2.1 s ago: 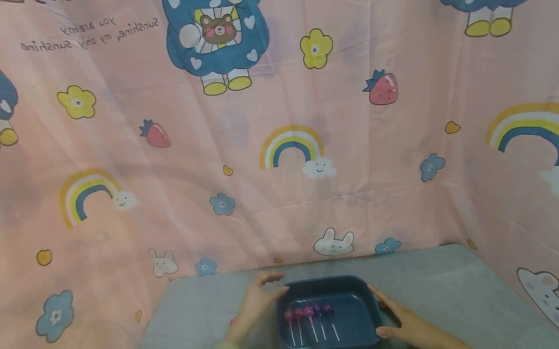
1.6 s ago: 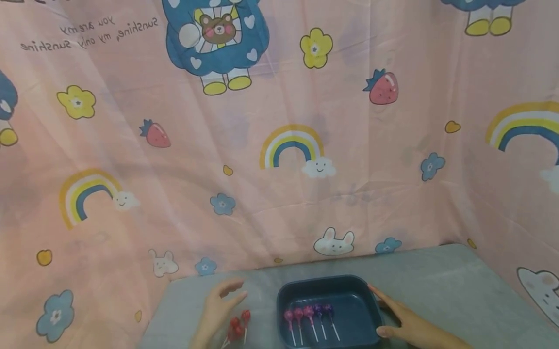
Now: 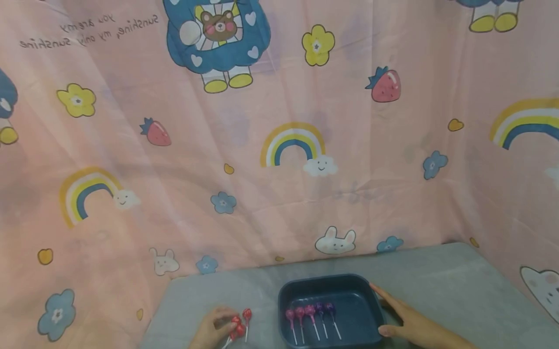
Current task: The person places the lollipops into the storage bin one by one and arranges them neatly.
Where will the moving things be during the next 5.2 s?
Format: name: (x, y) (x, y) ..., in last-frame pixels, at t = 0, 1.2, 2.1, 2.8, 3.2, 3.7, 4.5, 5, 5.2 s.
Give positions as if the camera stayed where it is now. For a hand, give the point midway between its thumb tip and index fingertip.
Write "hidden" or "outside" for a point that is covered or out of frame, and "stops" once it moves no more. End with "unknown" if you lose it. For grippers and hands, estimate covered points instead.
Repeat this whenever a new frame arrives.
red lollipop: (234, 324) (230, 310) (261, 296) (289, 292) (305, 291) (325, 295) (339, 304) (341, 310) (342, 312)
left hand: (246, 316) (244, 298) (271, 285) (299, 281) (315, 281) (332, 282) (344, 294) (347, 299) (348, 300)

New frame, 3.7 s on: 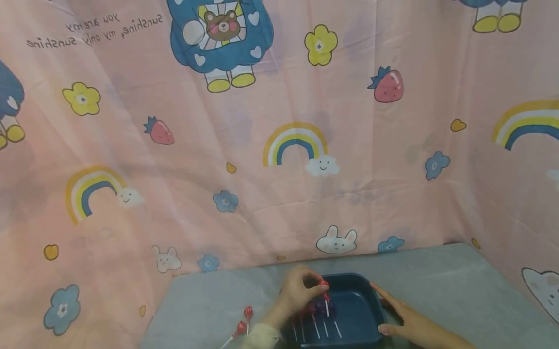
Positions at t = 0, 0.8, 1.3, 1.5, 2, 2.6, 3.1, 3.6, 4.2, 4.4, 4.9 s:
red lollipop: (326, 294) (339, 303) (342, 309) (343, 311) (343, 313) stops
left hand: (333, 282) (344, 293) (348, 298) (349, 300) (349, 302) (350, 305) (350, 306) (350, 305) (350, 303) (348, 294) (335, 278)

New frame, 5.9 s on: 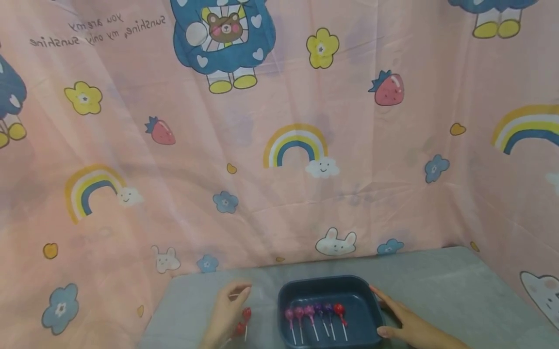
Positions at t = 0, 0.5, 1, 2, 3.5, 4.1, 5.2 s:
red lollipop: (238, 332) (238, 332) (238, 332) (238, 329) (241, 331) (252, 315) (298, 288)
left hand: (260, 283) (250, 308) (250, 317) (251, 321) (253, 323) (263, 307) (307, 280)

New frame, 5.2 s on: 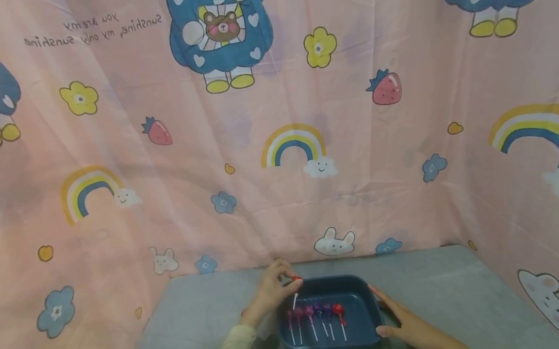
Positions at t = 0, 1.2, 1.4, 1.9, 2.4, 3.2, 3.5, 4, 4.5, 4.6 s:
red lollipop: (297, 288) (328, 291) (332, 294) (338, 297) (343, 300) (347, 304) (349, 305) (349, 308) stops
left hand: (306, 280) (337, 283) (340, 283) (346, 286) (349, 289) (353, 293) (354, 295) (354, 297) stops

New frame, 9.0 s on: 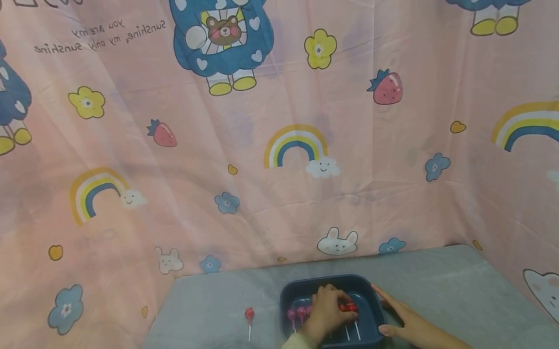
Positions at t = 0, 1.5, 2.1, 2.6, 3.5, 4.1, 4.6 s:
left hand: (362, 307) (340, 292) (329, 302) (327, 302) (328, 304) (319, 307) (319, 308)

